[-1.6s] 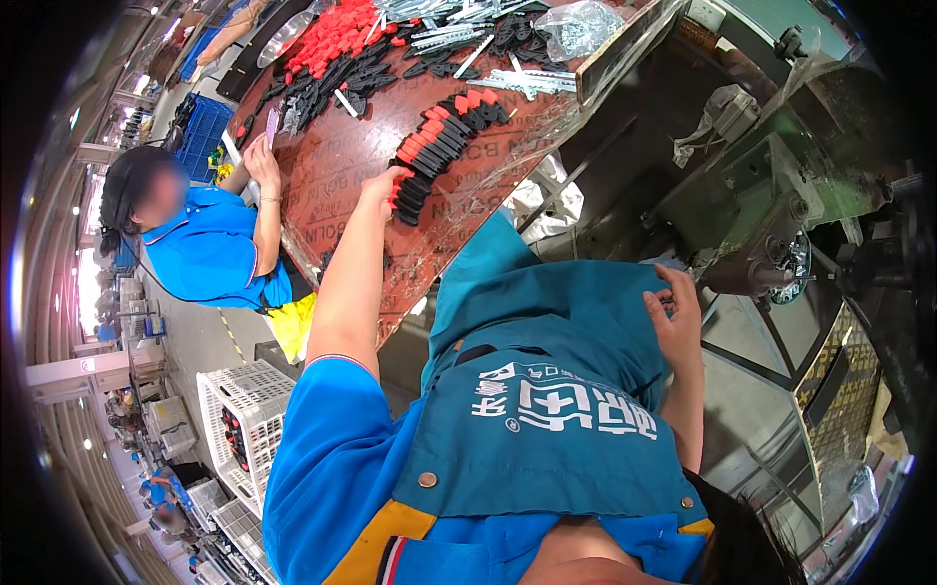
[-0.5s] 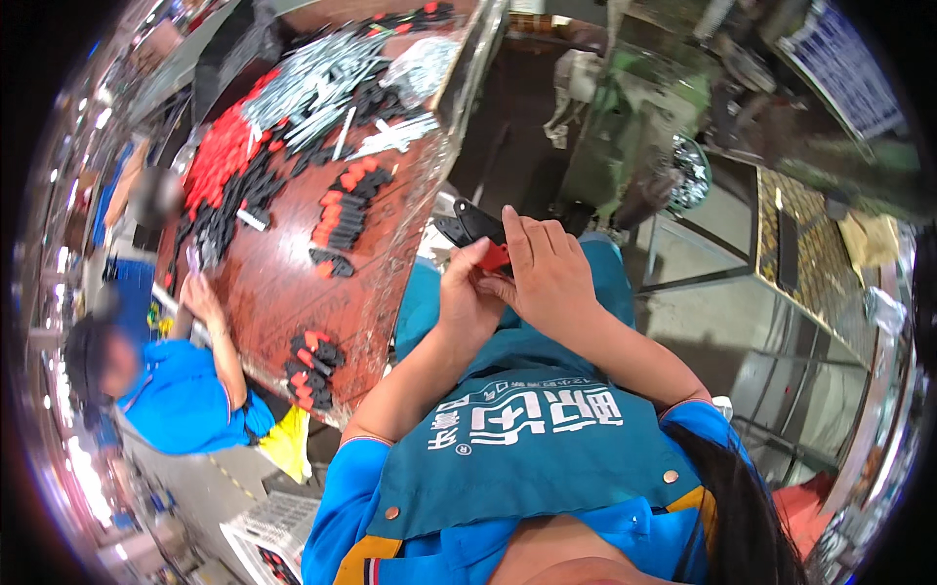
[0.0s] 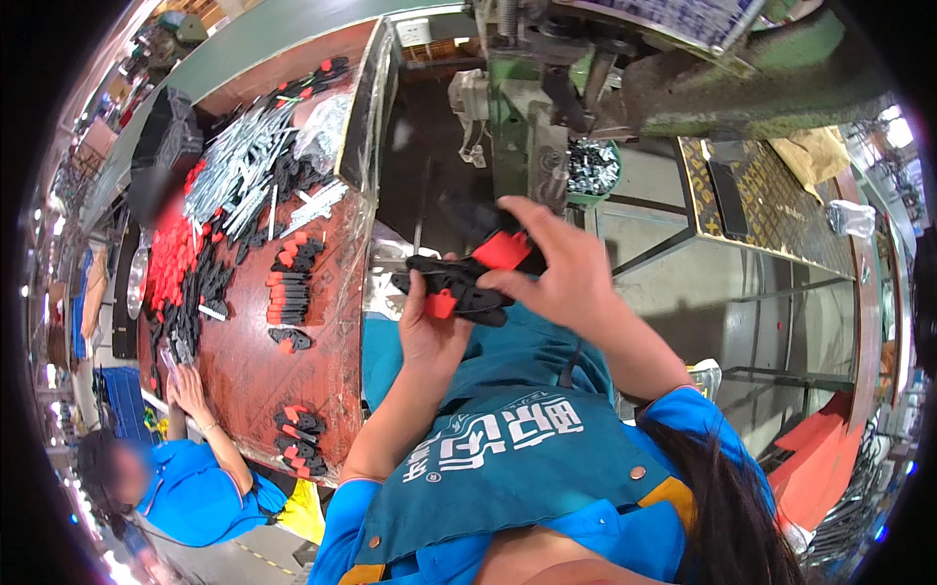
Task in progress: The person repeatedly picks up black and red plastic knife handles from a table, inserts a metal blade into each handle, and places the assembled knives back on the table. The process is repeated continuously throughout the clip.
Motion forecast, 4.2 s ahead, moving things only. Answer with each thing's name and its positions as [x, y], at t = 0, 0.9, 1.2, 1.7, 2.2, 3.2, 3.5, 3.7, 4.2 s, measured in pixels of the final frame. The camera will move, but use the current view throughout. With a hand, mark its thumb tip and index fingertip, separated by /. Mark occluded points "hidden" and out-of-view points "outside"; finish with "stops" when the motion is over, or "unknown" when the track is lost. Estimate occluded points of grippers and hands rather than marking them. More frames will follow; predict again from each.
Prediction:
stack of black and red plastic handles: [454, 290] [471, 371] [457, 359] [459, 351] [441, 303] [435, 321] [435, 308] [412, 341] [366, 359]
black and red plastic handle: [495, 237] [541, 159] [551, 158] [551, 175] [558, 153] [516, 309] [467, 258] [453, 292] [436, 371]
left hand: [406, 276]/[436, 260] [438, 350]/[483, 323] [424, 341]/[470, 313] [427, 353]/[467, 318] [405, 293]/[439, 273] [389, 328]/[442, 273] [386, 303]/[437, 266] [358, 345]/[398, 276] [356, 349]/[375, 337]
right hand: [478, 283]/[509, 198] [543, 191]/[565, 150] [549, 194]/[570, 148] [546, 207]/[577, 154] [556, 190]/[580, 152] [554, 296]/[556, 296] [499, 288]/[494, 256] [486, 312]/[468, 279] [495, 351]/[463, 369]

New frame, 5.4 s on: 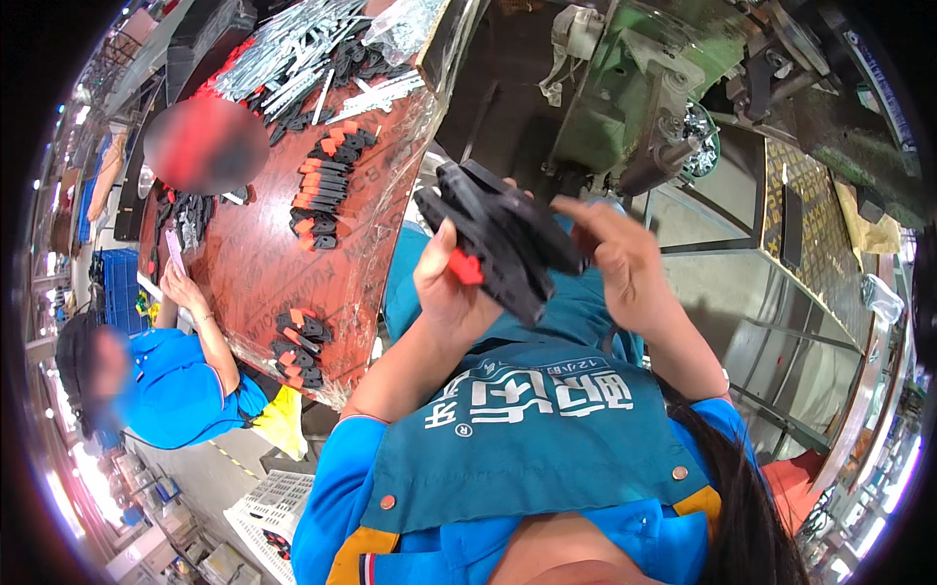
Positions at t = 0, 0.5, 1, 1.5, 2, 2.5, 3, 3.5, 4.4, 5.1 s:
stack of black and red plastic handles: [498, 238] [497, 213] [508, 221] [493, 221] [501, 220] [510, 231] [492, 222] [513, 242] [512, 199] [503, 214]
black and red plastic handle: hidden hidden [621, 205] [694, 149] [685, 121] [679, 139] [679, 145] [655, 176] hidden hidden
black and red plastic handle: hidden hidden hidden hidden hidden hidden hidden hidden [519, 215] [689, 128]
left hand: [437, 219]/[503, 182] [478, 207]/[511, 193] [451, 201]/[478, 191] [428, 208]/[472, 177] [441, 205]/[486, 177] [458, 219]/[491, 183] [443, 209]/[479, 175] [452, 195]/[524, 182] [466, 193]/[500, 169] [444, 190]/[480, 175]
right hand: [570, 256]/[575, 200] [515, 257]/[518, 186] [605, 228]/[634, 186] [676, 173]/[722, 138] [679, 150]/[700, 133] [671, 174]/[694, 129] [677, 176]/[698, 137] [648, 215]/[697, 162] [521, 242]/[540, 183] [675, 157]/[718, 130]

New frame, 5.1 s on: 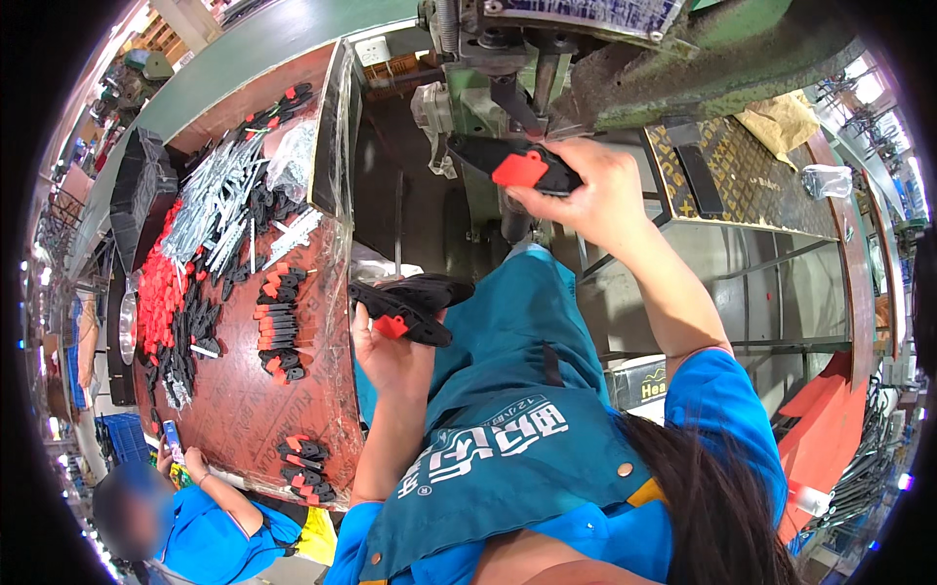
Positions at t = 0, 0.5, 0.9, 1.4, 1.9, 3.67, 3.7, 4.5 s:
stack of black and red plastic handles: [410, 306] [410, 309] [413, 308] [457, 271] [429, 275] [463, 279] [458, 274] [418, 290]
left hand: [356, 306]/[379, 282] [364, 308]/[385, 284] [366, 291]/[392, 270] [385, 258]/[430, 224] [376, 287]/[431, 254] [396, 270]/[437, 244] [395, 267]/[432, 242] [349, 304]/[411, 263]
right hand: [514, 196]/[543, 148] [512, 211]/[531, 161] [513, 203]/[534, 158] [520, 303]/[496, 201] [458, 313]/[454, 253] [499, 331]/[476, 237] [496, 335]/[479, 231] [434, 307]/[424, 258]

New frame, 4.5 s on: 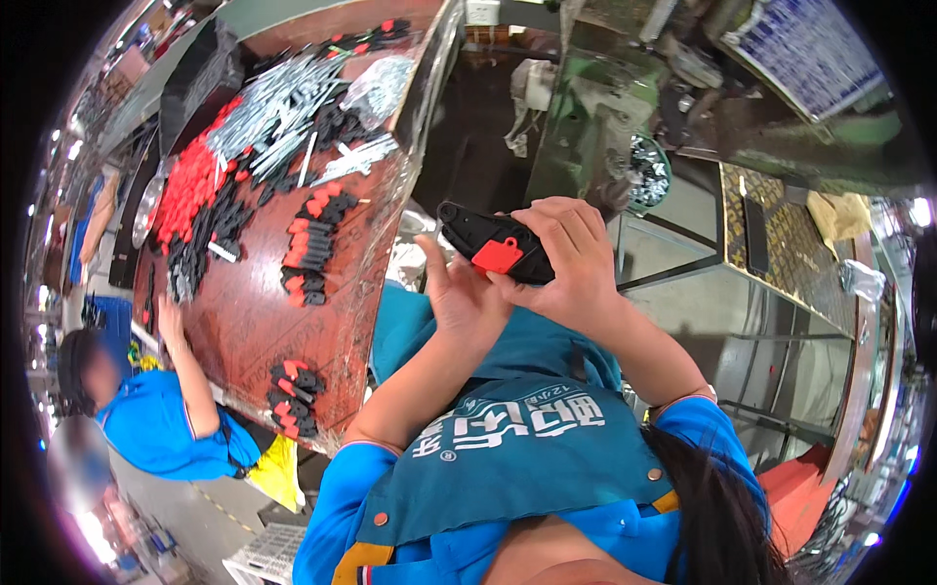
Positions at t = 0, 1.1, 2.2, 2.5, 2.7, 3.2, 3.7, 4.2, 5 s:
stack of black and red plastic handles: [490, 249] [533, 232] [516, 272] [458, 275] [402, 279] [330, 361] [282, 357] [295, 350] [295, 350]
black and red plastic handle: [498, 244] [618, 172] hidden hidden hidden hidden hidden hidden hidden
left hand: [415, 241]/[490, 221] [437, 232]/[467, 214] [448, 234]/[503, 211] [436, 248]/[417, 222] [425, 271]/[388, 240] [356, 336]/[326, 338] [297, 334]/[266, 337] [296, 330]/[270, 327] [290, 273]/[263, 286]
right hand: [506, 269]/[519, 218] [613, 206]/[633, 171] [552, 302]/[537, 224] [503, 321]/[496, 223] [441, 294]/[446, 240] [450, 303]/[443, 272] [517, 262]/[510, 247] [519, 258]/[515, 244] [525, 256]/[522, 242]

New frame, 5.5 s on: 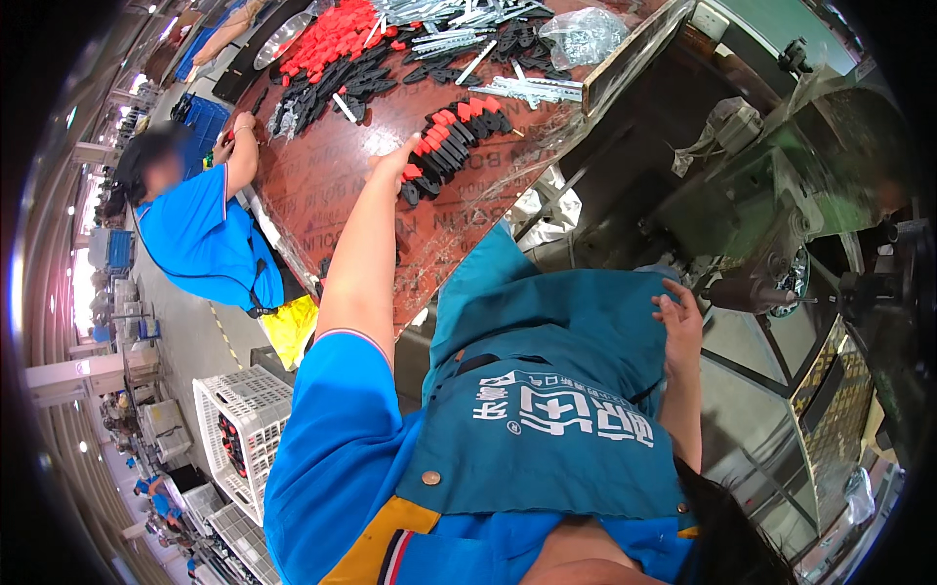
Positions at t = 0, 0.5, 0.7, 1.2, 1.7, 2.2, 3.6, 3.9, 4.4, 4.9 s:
stack of black and red plastic handles: [426, 168] [431, 162] [426, 173] [396, 183] [549, 204] [610, 258] [641, 271] [676, 289] [681, 271] [663, 273]
black and red plastic handle: hidden hidden hidden hidden hidden [641, 262] [771, 278] [796, 267] hidden hidden
left hand: [416, 140]/[369, 162] [425, 143]/[396, 151] [422, 144]/[386, 152] [394, 163]/[392, 168] [541, 200]/[565, 201] [577, 217]/[628, 227] [589, 212]/[622, 219] [627, 214]/[671, 220] [631, 217]/[680, 231] [612, 212]/[668, 234]
right hand: [664, 296]/[664, 281] [672, 303]/[672, 291] [668, 299]/[668, 287] [661, 300]/[661, 287] [545, 273]/[591, 211] [617, 282]/[676, 254] [752, 304]/[790, 293] [771, 292]/[809, 288] [676, 349]/[760, 285] [683, 319]/[743, 298]

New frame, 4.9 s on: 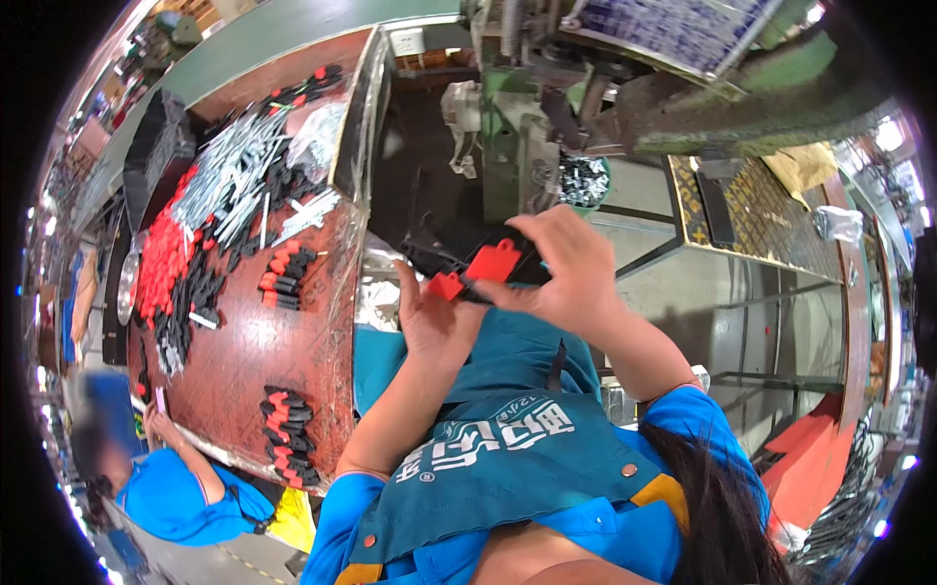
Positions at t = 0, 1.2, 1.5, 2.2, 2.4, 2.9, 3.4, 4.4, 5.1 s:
stack of black and red plastic handles: [444, 269] [438, 276] [464, 273] [437, 259] [447, 268] [443, 263] [436, 270] [432, 263] [417, 286]
black and red plastic handle: [493, 254] [548, 178] [542, 210] hidden hidden hidden hidden hidden hidden
black and red plastic handle: hidden hidden hidden [440, 269] [522, 239] [542, 182] [548, 186] hidden hidden
black and red plastic handle: hidden hidden hidden hidden hidden hidden hidden [436, 272] [550, 207]
left hand: [392, 259]/[445, 237] [387, 257]/[416, 238] [402, 247]/[451, 222] [389, 268]/[442, 245] [385, 264]/[432, 242] [388, 262]/[423, 239] [391, 263]/[423, 241] [408, 264]/[426, 240] [352, 280]/[391, 261]
right hand: [489, 283]/[515, 227] [539, 208]/[573, 168] [537, 242]/[569, 187] [454, 304]/[458, 241] [506, 270]/[536, 211] [540, 211]/[557, 169] [542, 218]/[567, 177] [451, 297]/[423, 245] [541, 241]/[562, 186]

